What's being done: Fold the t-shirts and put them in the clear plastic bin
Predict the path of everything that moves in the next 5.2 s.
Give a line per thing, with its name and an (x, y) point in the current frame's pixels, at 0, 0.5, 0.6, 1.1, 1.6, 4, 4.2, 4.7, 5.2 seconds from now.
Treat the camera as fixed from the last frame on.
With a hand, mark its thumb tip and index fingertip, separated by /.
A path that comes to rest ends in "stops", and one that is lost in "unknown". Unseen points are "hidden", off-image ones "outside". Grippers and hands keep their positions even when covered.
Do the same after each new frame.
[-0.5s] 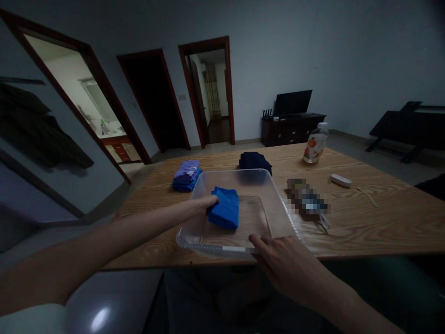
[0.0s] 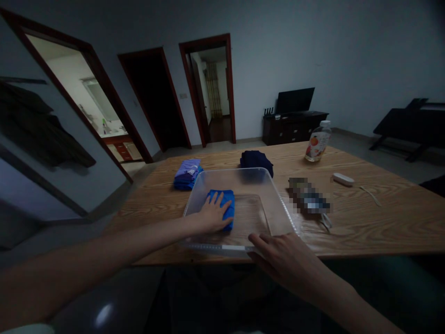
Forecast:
folded blue t-shirt: (220, 210) (216, 207) (213, 205) (210, 167) stops
clear plastic bin: (238, 212) (232, 208) (228, 206) (217, 192) (219, 183) (218, 163) stops
purple printed t-shirt: (188, 170) (188, 170) (188, 170) (188, 170) (188, 170) (231, 237) (234, 240) (240, 252) (236, 234)
left hand: (231, 219)/(228, 200) (220, 227)/(219, 201) (219, 218)/(216, 208) (200, 213)/(203, 210) (206, 199)/(201, 201) (214, 213)/(218, 216) (216, 226)/(221, 222) (223, 245)/(226, 238) (215, 214)/(214, 212)
right hand: (255, 252)/(254, 248) (249, 242)/(254, 241) (245, 237)/(251, 236) (235, 210)/(243, 209) (236, 194)/(245, 195) (251, 241)/(249, 215) (249, 256)/(243, 227) (257, 233)/(253, 231) (249, 201)/(248, 192)

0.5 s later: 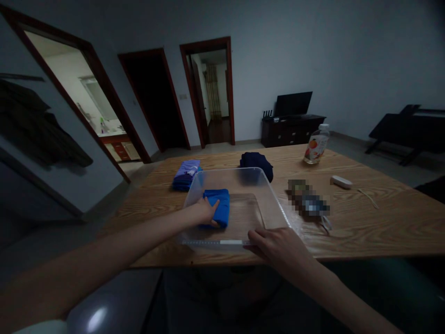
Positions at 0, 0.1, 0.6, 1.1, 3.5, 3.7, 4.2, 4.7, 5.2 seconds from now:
folded blue t-shirt: (216, 208) (213, 206) (211, 168) stops
clear plastic bin: (234, 210) (230, 207) (219, 193) (220, 184) (219, 164) stops
purple printed t-shirt: (188, 170) (188, 170) (188, 170) (188, 170) (231, 239) (234, 242) (240, 254) (236, 236) (234, 241)
left hand: (220, 228)/(219, 203) (219, 219)/(216, 209) (200, 214)/(203, 211) (206, 200)/(201, 201) (214, 214)/(217, 217) (216, 228)/(221, 223) (223, 247)/(225, 240) (215, 215)/(214, 213) (216, 224)/(214, 216)
right hand: (250, 244)/(255, 243) (246, 239)/(252, 238) (236, 211)/(244, 210) (236, 195)/(245, 196) (252, 243)/(250, 216) (249, 258)/(244, 229) (258, 235)/(253, 233) (250, 203)/(248, 194) (245, 232)/(242, 221)

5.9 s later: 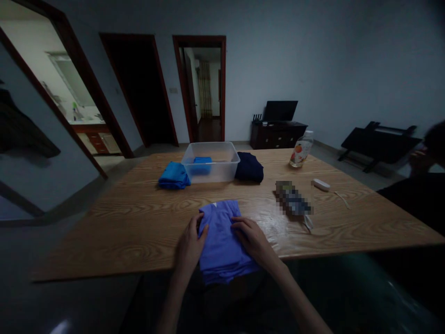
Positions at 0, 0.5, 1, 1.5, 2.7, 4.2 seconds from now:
purple printed t-shirt: (223, 240) (223, 240) (227, 246) (206, 232) (210, 241) (226, 254)
left hand: (205, 225)/(203, 215) (197, 240)/(212, 233) (214, 265)/(220, 256) (168, 215)/(177, 209) (203, 241)/(202, 243) (209, 220)/(217, 214)
right hand: (238, 230)/(232, 229) (244, 238)/(234, 235) (233, 230)/(229, 231) (239, 254)/(235, 237) (230, 250)/(228, 239) (254, 235)/(251, 231)

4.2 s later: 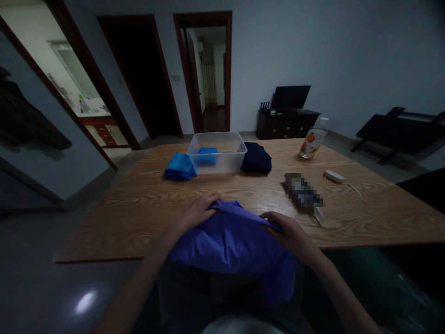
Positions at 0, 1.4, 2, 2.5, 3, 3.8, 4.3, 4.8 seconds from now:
purple printed t-shirt: (233, 244) (222, 255) (228, 251) (239, 252) (227, 254) (215, 235) (213, 239) (208, 230)
left hand: (215, 210)/(223, 205) (213, 210)/(215, 209) (210, 202)/(209, 197) (192, 246)/(197, 240) (170, 198)/(173, 195) (169, 196)/(169, 193) (148, 203)/(146, 203) (160, 186)/(156, 186)
right hand: (262, 226)/(259, 222) (258, 247)/(253, 247) (259, 214)/(256, 221) (262, 203)/(263, 211) (262, 179)/(264, 184) (270, 209)/(259, 200) (265, 200)/(261, 191) (272, 189)/(265, 184)

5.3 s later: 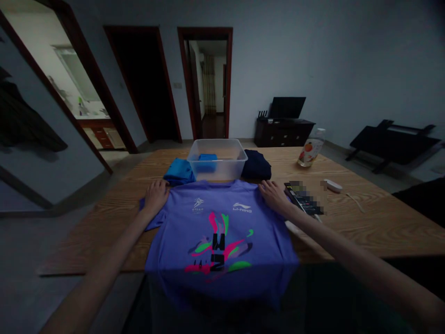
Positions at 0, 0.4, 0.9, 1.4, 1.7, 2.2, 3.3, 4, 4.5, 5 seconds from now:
purple printed t-shirt: (219, 234) (218, 238) (218, 238) (218, 238) (211, 237) (207, 235) (202, 235) stops
left hand: (169, 188)/(169, 184) (191, 198)/(187, 191) (187, 196)/(184, 188) (177, 197)/(173, 188) (175, 196)/(169, 188) (174, 196)/(167, 188) (195, 201)/(192, 191) (188, 205)/(185, 195) (157, 212)/(152, 202) (144, 216)/(140, 207)
right hand: (265, 191)/(258, 186) (241, 199)/(241, 189) (245, 196)/(243, 188) (268, 213)/(266, 201) (288, 228)/(280, 217) (299, 234)/(292, 231) (283, 230)/(278, 225) (270, 216)/(265, 204) (265, 215)/(265, 204) unknown

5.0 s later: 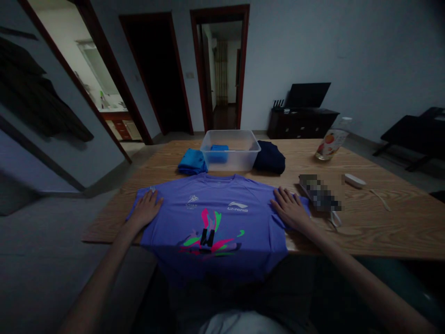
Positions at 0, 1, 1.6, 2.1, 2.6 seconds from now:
purple printed t-shirt: (211, 224) (211, 226) (225, 221) stops
left hand: (160, 202)/(157, 193) (237, 194)/(243, 184) (244, 172)/(246, 173) (227, 196)/(230, 189) (166, 270)/(165, 264)

